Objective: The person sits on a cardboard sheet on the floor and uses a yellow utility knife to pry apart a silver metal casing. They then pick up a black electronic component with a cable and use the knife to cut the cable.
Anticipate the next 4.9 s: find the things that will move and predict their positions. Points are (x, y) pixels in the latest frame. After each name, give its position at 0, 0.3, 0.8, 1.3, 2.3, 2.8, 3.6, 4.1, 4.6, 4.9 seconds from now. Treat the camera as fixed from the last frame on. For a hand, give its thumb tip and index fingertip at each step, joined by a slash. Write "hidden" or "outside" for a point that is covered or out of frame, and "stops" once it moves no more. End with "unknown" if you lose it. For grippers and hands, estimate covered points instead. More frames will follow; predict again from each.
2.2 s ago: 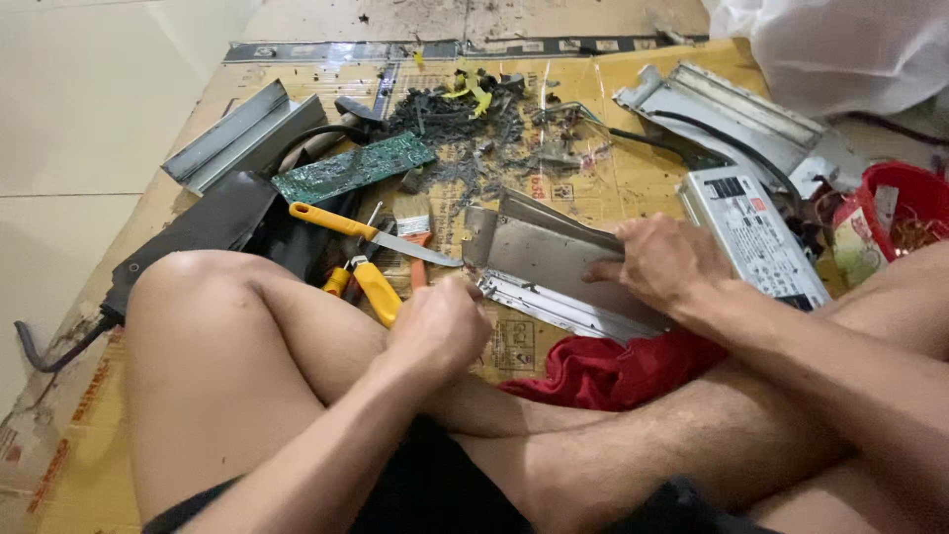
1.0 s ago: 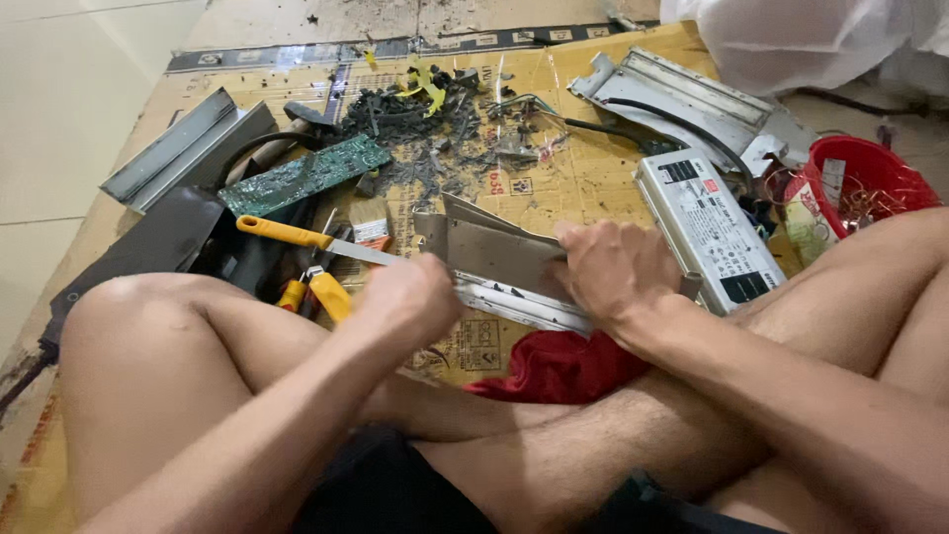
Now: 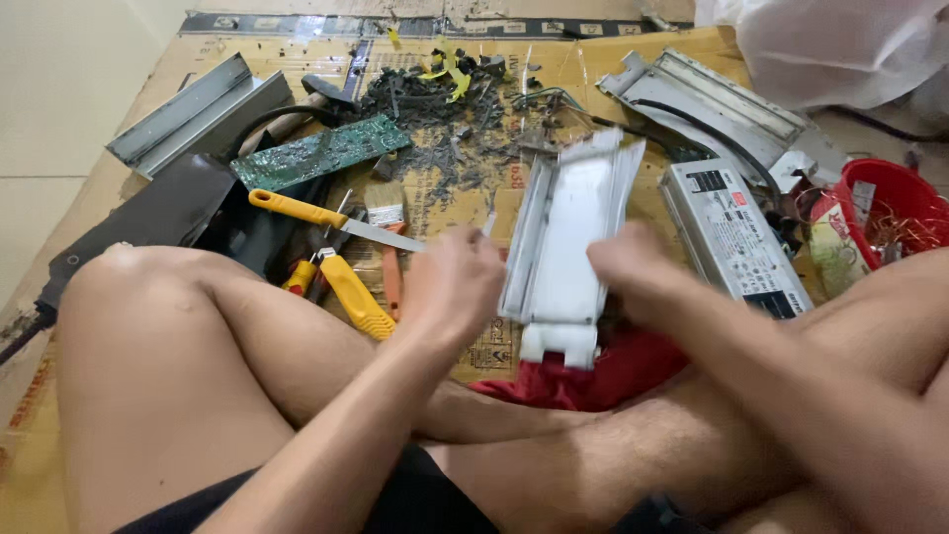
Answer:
silver metal casing: (572, 245) (577, 251) (570, 240) (567, 225) (536, 231) (545, 231) (554, 240) stops
amber-handled screwdriver: (485, 231) hidden hidden hidden hidden (472, 255) hidden hidden hidden hidden
left hand: (499, 259)/(501, 267) (547, 258)/(547, 254) (551, 235)/(553, 241) (551, 244)/(546, 250) (489, 257)/(488, 222) (450, 267)/(456, 265) (438, 230)/(426, 242) (450, 224)/(433, 240) (451, 228)/(432, 244) (430, 233)/(407, 240)
right hand: (598, 266)/(615, 256) (589, 272)/(612, 245) (573, 277)/(622, 195) (574, 273)/(624, 187) (601, 244)/(558, 161) (596, 215)/(570, 202) (610, 230)/(575, 222) (610, 231)/(571, 220) (609, 230)/(563, 206) (606, 232)/(568, 217)

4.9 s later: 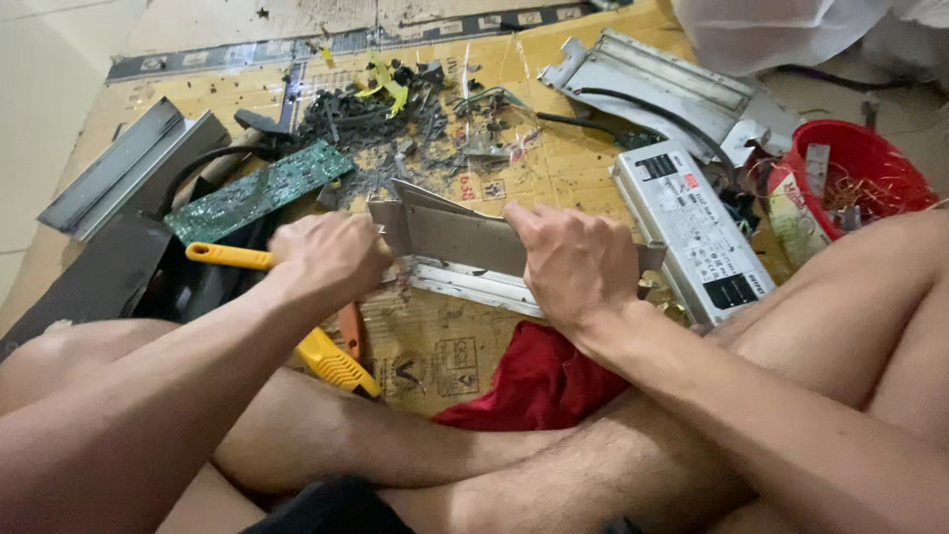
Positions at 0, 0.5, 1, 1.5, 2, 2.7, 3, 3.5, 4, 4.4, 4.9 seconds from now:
amber-handled screwdriver: hidden hidden hidden hidden (420, 264) (419, 258) (427, 261) (431, 259) (438, 261) (443, 263) hidden
left hand: (375, 260)/(353, 270) (387, 248)/(365, 265) (404, 242)/(376, 261) (415, 252)/(377, 266) (415, 263)/(387, 290) (406, 261)/(387, 283) (416, 271)/(405, 295) (424, 257)/(401, 289) (405, 256)/(381, 282) (440, 266)/(415, 294) (394, 270)/(368, 297)
right hand: (552, 237)/(513, 226) (552, 237)/(507, 214) (549, 233)/(501, 206) (550, 230)/(509, 218) (546, 236)/(508, 221) (546, 237)/(512, 224) (546, 236)/(510, 223) (551, 237)/(517, 230) stops

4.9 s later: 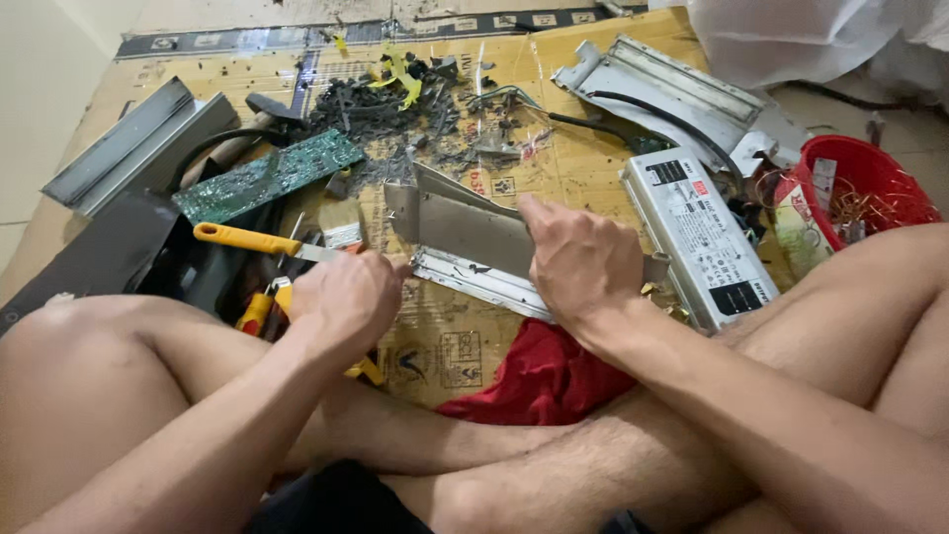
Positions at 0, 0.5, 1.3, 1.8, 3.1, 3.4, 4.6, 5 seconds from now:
left hand: (402, 265)/(374, 290) (405, 284)/(385, 301) (439, 281)/(406, 311) (430, 277)/(398, 312) (403, 268)/(388, 302) (431, 277)/(396, 301) (429, 276)/(404, 301) (416, 276)/(389, 305)

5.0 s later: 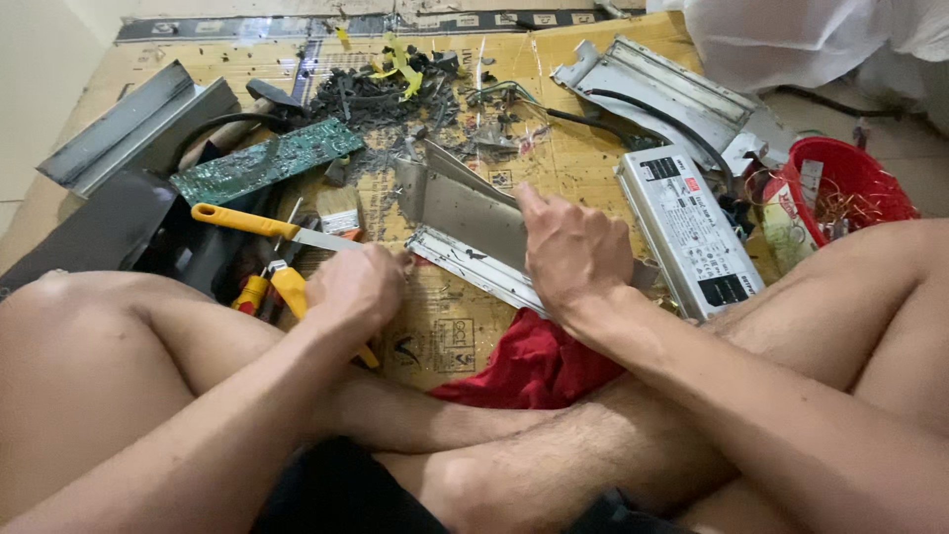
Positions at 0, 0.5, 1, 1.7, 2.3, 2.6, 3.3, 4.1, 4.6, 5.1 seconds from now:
yellow-handled knife: (294, 231) (294, 231) (294, 231) (294, 231) (276, 258) (287, 259) (288, 271) (275, 260) (276, 265) (278, 270)
left hand: (413, 262)/(385, 290) (400, 254)/(375, 278) (408, 263)/(384, 297) (395, 267)/(395, 268) (342, 256)/(345, 257) (372, 259)/(357, 269) (391, 272)/(361, 302) (380, 253)/(353, 285) (382, 262)/(351, 283) (380, 271)/(355, 289)
right hand: (555, 231)/(528, 218) (558, 237)/(529, 221) (537, 230)/(541, 221) (531, 246)/(544, 240) stops

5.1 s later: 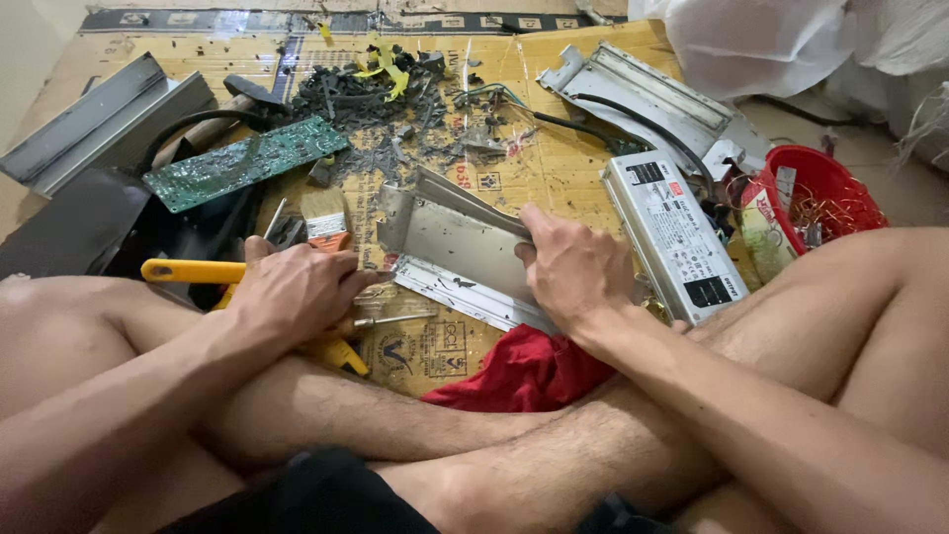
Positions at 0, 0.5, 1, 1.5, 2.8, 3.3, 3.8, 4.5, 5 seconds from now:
yellow-handled knife: (261, 273) (261, 259) (267, 250) (276, 227) (271, 294) (277, 306) (249, 330) (251, 338) (258, 337)
left hand: (369, 274)/(342, 292) (372, 259)/(336, 288) (363, 269)/(335, 288) (354, 256)/(332, 271) (356, 271)/(350, 285) (371, 272)/(361, 285) (366, 285)/(336, 310) (377, 286)/(343, 318) (378, 275)/(347, 317)

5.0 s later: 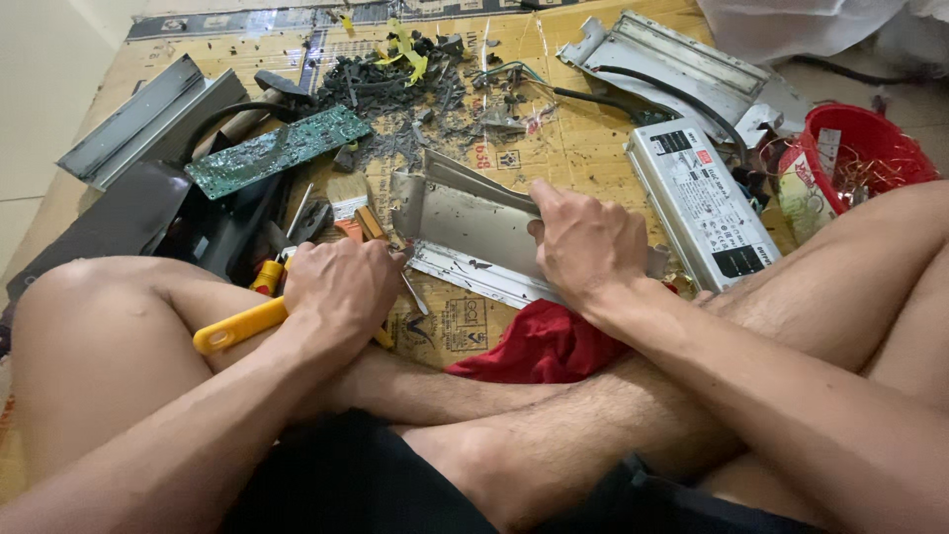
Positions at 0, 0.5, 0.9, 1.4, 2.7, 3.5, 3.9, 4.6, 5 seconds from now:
yellow-handled knife: (289, 309) (286, 311) (290, 307) (291, 305) (289, 306) (293, 308) (299, 302) (318, 272) (337, 289)
left hand: (400, 251)/(372, 292) (391, 260)/(360, 294) (389, 271)/(377, 293) (391, 266)/(380, 285) (391, 276)/(374, 297) (392, 270)/(375, 292) (395, 274)/(381, 292) (405, 267)/(395, 281) (424, 277)/(411, 288)

